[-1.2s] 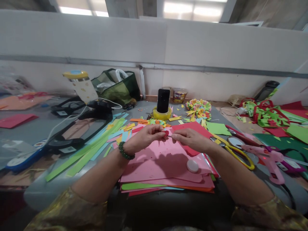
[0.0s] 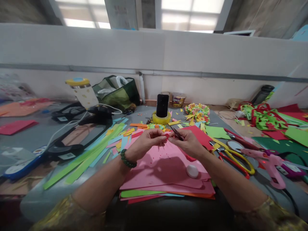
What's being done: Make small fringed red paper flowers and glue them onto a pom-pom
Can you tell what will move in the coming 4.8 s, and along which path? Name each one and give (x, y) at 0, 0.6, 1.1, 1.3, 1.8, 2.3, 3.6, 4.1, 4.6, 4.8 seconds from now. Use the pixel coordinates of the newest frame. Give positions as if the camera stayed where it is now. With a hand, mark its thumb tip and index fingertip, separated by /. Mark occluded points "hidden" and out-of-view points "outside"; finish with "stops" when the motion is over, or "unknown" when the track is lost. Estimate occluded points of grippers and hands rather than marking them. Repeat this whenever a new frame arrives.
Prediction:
small dark thread snips: (176, 133) (169, 134) (170, 133) (169, 133) (169, 134) (169, 134) (171, 140) stops
left hand: (171, 138)/(165, 139) (167, 133)/(161, 134) (168, 134)/(162, 136) (168, 133)/(162, 136) (169, 134)/(162, 136) (169, 134)/(162, 137) (169, 140)/(164, 140) stops
right hand: (168, 137)/(170, 140) (168, 132)/(168, 143) (168, 133)/(169, 144) (168, 133)/(169, 144) (168, 134)/(168, 145) (167, 134)/(167, 144) (171, 139)/(174, 147) stops

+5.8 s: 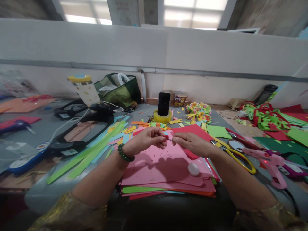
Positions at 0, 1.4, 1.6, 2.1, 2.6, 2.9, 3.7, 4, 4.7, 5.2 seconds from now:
small dark thread snips: (172, 139) (171, 133) (171, 133) (171, 134) (181, 130) (177, 131) (171, 134) stops
right hand: (171, 138)/(175, 147) (170, 134)/(173, 143) (170, 134)/(172, 143) (169, 133)/(173, 143) (171, 135)/(174, 138) (168, 135)/(174, 140) (169, 133)/(173, 142) (169, 133)/(173, 142) (170, 135)/(175, 142) (171, 135)/(176, 143)

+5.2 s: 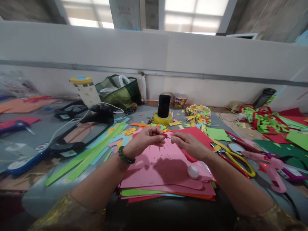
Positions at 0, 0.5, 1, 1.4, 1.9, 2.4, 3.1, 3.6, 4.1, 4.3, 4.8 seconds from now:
small dark thread snips: (171, 137) (172, 136) (177, 134) (172, 133) (171, 134) stops
right hand: (171, 137)/(176, 145) (170, 137)/(177, 145) (169, 138)/(172, 143) (173, 130)/(173, 139) (172, 132)/(174, 143) (171, 132)/(173, 143) (170, 133)/(173, 143) (170, 135)/(174, 143) stops

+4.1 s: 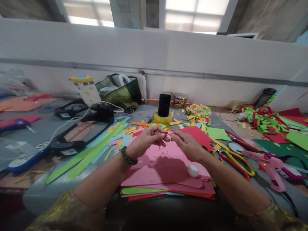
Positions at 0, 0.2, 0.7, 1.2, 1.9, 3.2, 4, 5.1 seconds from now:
right hand: (170, 135)/(174, 142) (170, 135)/(174, 142) (169, 135)/(174, 143) (169, 135)/(173, 143) (169, 135)/(173, 143) (170, 133)/(174, 145) (169, 136)/(175, 145) (170, 137)/(176, 148)

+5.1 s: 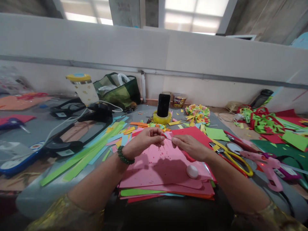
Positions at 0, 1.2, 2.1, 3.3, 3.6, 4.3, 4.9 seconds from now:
small dark thread snips: (171, 139) (171, 139) (171, 139) (178, 136) (177, 136) (176, 134) (176, 133)
left hand: (167, 139)/(165, 138) (168, 140)/(164, 138) (169, 140)/(164, 138) (172, 139)/(164, 137) (174, 140)/(166, 139) stops
right hand: (170, 137)/(175, 149) (170, 137)/(176, 149) (170, 138)/(177, 146) (168, 138)/(168, 142) (169, 139)/(174, 144) (169, 139)/(169, 142) (170, 138)/(170, 140)

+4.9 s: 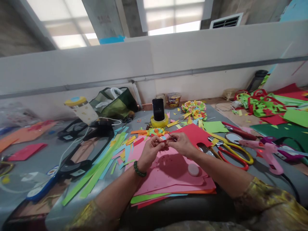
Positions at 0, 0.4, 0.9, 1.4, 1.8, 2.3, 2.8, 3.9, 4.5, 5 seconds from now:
small dark thread snips: (172, 137) (175, 132) (180, 128) (170, 140) (169, 143) (170, 143) (169, 143) (172, 138) (176, 134) (173, 141)
left hand: (170, 143)/(162, 143) (169, 141)/(161, 143) (164, 139)/(160, 140) (165, 138)/(163, 141) (168, 142)/(164, 143) (168, 143)/(164, 145) (168, 143)/(164, 145) (166, 141)/(163, 141) (168, 141)/(166, 138) (167, 140)/(168, 140)
right hand: (167, 142)/(168, 144) (169, 138)/(170, 140) (179, 133)/(184, 135) (170, 139)/(175, 145) (168, 140)/(178, 147) (168, 140)/(177, 146) (168, 140)/(178, 146) (170, 145)/(174, 149) (167, 138)/(171, 141) (165, 144)/(166, 143)

